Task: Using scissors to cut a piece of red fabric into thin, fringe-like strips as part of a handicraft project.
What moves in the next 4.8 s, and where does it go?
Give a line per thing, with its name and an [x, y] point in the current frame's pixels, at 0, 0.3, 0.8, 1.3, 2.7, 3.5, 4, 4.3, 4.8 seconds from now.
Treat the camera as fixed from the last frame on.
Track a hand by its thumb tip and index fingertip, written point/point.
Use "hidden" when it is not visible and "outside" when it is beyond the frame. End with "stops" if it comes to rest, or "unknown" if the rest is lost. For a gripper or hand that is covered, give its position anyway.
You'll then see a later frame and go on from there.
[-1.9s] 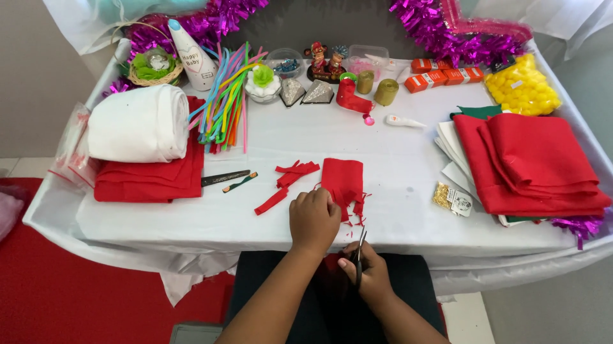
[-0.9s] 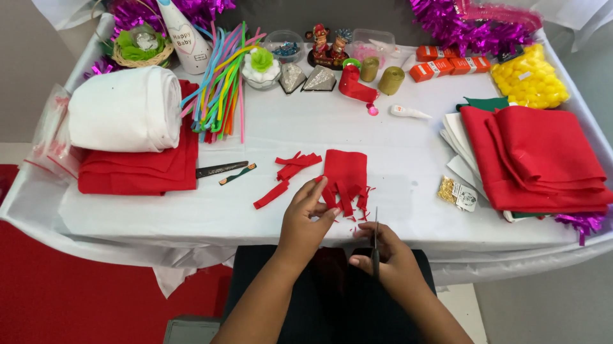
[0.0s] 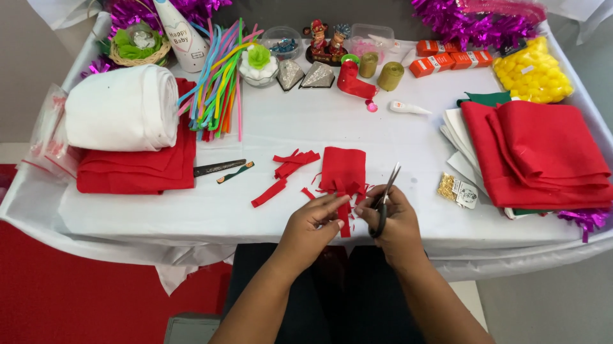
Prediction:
black-handled scissors: [384, 199] [386, 204] [386, 214] [382, 218] [356, 243] [354, 245] [356, 241] stops
narrow red felt strip: [344, 212] [339, 204] [346, 207] [331, 202] [333, 199] [335, 201] [342, 205] stops
left hand: [340, 222]/[345, 193] [337, 212]/[340, 190] [344, 213]/[345, 192] [330, 213]/[327, 186] [337, 216]/[328, 181] [340, 218]/[331, 184] [346, 223]/[340, 189] stops
right hand: [357, 208]/[369, 194] [362, 210]/[372, 198] [355, 216]/[372, 208] [360, 231]/[379, 209] [350, 256]/[340, 236] [348, 258]/[340, 238] [352, 256]/[345, 241] [352, 252]/[346, 236] [352, 250]/[348, 230]

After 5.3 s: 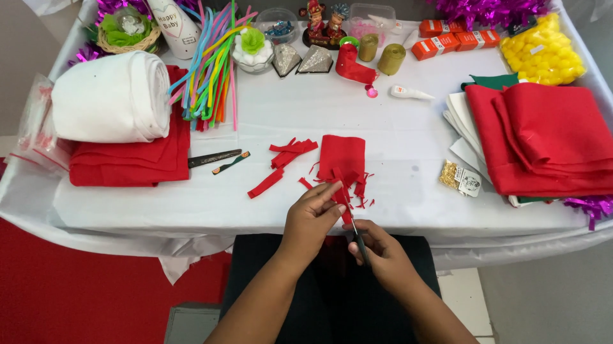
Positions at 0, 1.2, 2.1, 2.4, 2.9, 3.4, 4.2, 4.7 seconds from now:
black-handled scissors: [356, 230] [359, 228] [357, 233] [356, 233] [381, 218] [391, 191] [394, 207] [360, 226]
narrow red felt strip: [343, 200] [342, 200] [345, 201] [346, 202] [344, 204] [358, 220] [353, 200] [331, 191]
left hand: [342, 208]/[340, 182] [338, 203]/[340, 184] [345, 209]/[346, 187] [346, 209]/[345, 188] [345, 212]/[327, 170] [353, 227]/[346, 177] [352, 211]/[351, 185] [335, 205]/[328, 175]
right hand: [350, 246]/[345, 230] [352, 240]/[348, 228] [347, 239]/[345, 223] [347, 240]/[344, 224] [362, 234]/[371, 212] [362, 210]/[385, 181] [362, 212]/[393, 196] [343, 238]/[347, 218]

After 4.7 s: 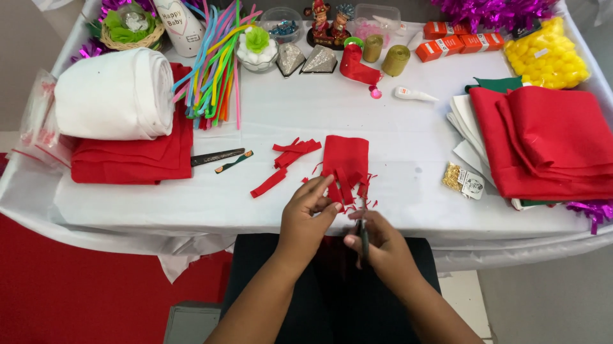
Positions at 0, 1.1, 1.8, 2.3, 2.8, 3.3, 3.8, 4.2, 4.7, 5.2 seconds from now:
black-handled scissors: [363, 227] [352, 236] [356, 237] [360, 235] stops
narrow red felt strip: [334, 192] [338, 193] [340, 195] [349, 200] stops
left hand: [338, 206]/[331, 175] [342, 209]/[336, 176] [339, 207]/[338, 179] [349, 217]/[351, 183] [347, 214]/[346, 184] stops
right hand: [346, 239]/[349, 219] [340, 251]/[339, 234] [343, 251]/[342, 236] [346, 244]/[345, 227] [348, 241]/[347, 227] [345, 245]/[342, 229] stops

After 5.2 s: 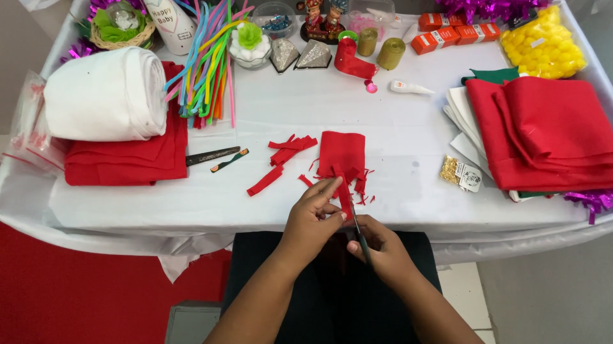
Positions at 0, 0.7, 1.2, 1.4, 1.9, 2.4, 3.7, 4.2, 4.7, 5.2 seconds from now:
black-handled scissors: [358, 230] [357, 231] [360, 227] [363, 226] [377, 200] [379, 194] [349, 231] [354, 231] [355, 227] [355, 232]
narrow red felt strip: [344, 195] [344, 195] [337, 192] [339, 192] [353, 199] [344, 196] [332, 190] [336, 191] [339, 193] [340, 195]
left hand: [343, 215]/[342, 178] [345, 214]/[343, 177] [337, 207]/[334, 175] [341, 211]/[336, 174] [352, 223]/[356, 186] [345, 217]/[342, 174] [338, 206]/[326, 171] [343, 210]/[333, 174] [340, 206]/[334, 175] [340, 204]/[334, 178]
right hand: [347, 243]/[342, 225] [344, 241]/[341, 224] [348, 239]/[345, 226] [350, 238]/[350, 222] [352, 214]/[366, 197] [355, 206]/[367, 189] [334, 247]/[344, 239] [338, 244]/[346, 238] stops

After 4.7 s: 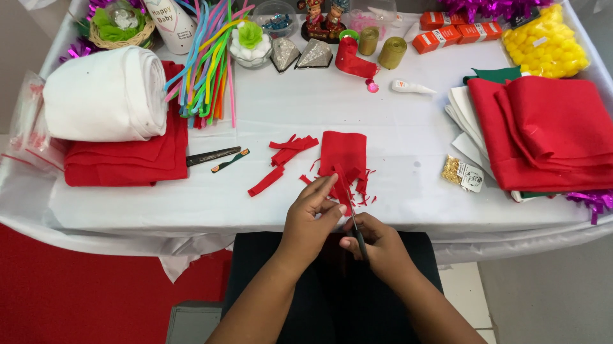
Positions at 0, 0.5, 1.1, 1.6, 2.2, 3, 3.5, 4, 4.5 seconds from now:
black-handled scissors: [356, 227] [356, 233] [356, 232] [354, 232] [359, 230] [360, 227] [362, 227] [362, 227] [407, 215]
narrow red felt strip: [341, 193] [342, 196] [341, 195] [340, 194] [346, 199] [349, 200] stops
left hand: [342, 207]/[336, 175] [341, 205]/[336, 179] [341, 204]/[335, 178] [341, 204]/[335, 177] [344, 208]/[338, 178] [350, 212]/[346, 181] [354, 214]/[350, 183] [354, 215]/[350, 185] [353, 216]/[336, 172]
right hand: [340, 241]/[347, 234] [339, 244]/[345, 236] [338, 243]/[345, 237] [336, 243]/[345, 237] [336, 238]/[341, 229] [337, 234]/[343, 226] [342, 228]/[347, 222] [341, 230]/[346, 223] [374, 219]/[395, 200]

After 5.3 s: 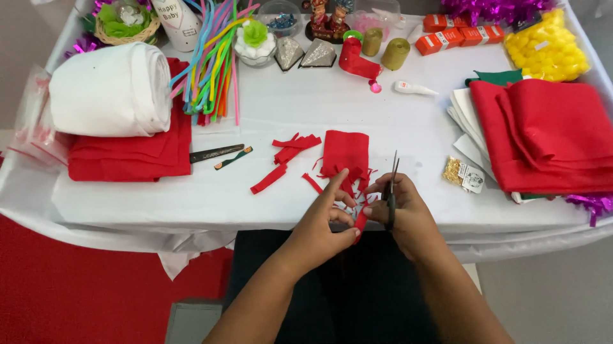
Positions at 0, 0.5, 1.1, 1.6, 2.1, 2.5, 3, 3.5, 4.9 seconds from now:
black-handled scissors: [392, 193] [399, 201] [389, 214] [402, 217] [404, 222] [366, 233] [359, 236] [377, 230] [355, 236]
narrow red felt strip: [361, 222] [354, 210] [347, 206] [355, 199] [361, 203] [336, 192] [340, 194] [336, 199] [344, 201]
left hand: [355, 235]/[343, 172] [335, 204]/[326, 167] [344, 196]/[335, 172] [316, 183]/[312, 158] [359, 209]/[363, 191] [340, 203]/[334, 171] [343, 212]/[340, 173] [333, 203]/[339, 177] [345, 214]/[346, 182]
right hand: [361, 211]/[379, 183] [371, 221]/[387, 192] [359, 220]/[383, 203] [372, 218]/[400, 204] [372, 221]/[402, 206] [347, 241]/[351, 225] [344, 251]/[351, 241] [361, 238]/[361, 231] [338, 250]/[345, 242]

